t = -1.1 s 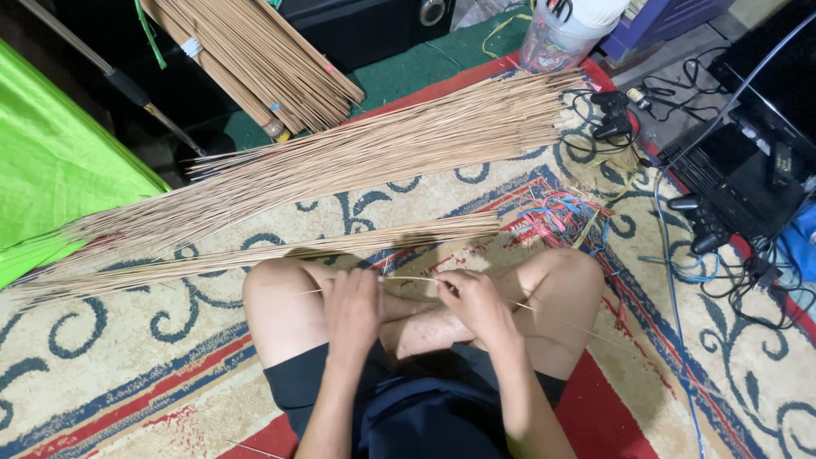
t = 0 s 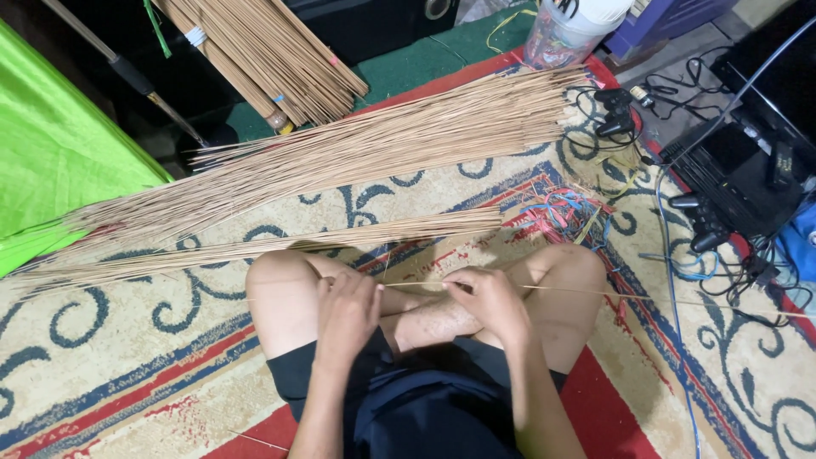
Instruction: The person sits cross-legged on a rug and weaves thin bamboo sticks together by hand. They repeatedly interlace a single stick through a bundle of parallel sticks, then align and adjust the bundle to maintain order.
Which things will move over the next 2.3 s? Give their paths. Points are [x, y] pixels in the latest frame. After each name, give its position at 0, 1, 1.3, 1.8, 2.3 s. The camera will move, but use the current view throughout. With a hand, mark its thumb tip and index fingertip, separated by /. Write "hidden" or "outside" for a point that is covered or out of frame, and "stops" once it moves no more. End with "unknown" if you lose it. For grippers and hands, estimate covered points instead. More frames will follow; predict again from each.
single thin bamboo stick: [446, 283] [418, 288] [420, 281] [375, 297] [386, 295]
left hand: [382, 285]/[373, 297] [399, 295]/[390, 303] [370, 297]/[362, 308] [366, 301]/[358, 305] [368, 301]/[363, 301]
right hand: [446, 286]/[441, 283] [436, 288]/[429, 285] [484, 278]/[479, 274] [494, 284]/[489, 282] [485, 286]/[483, 277]

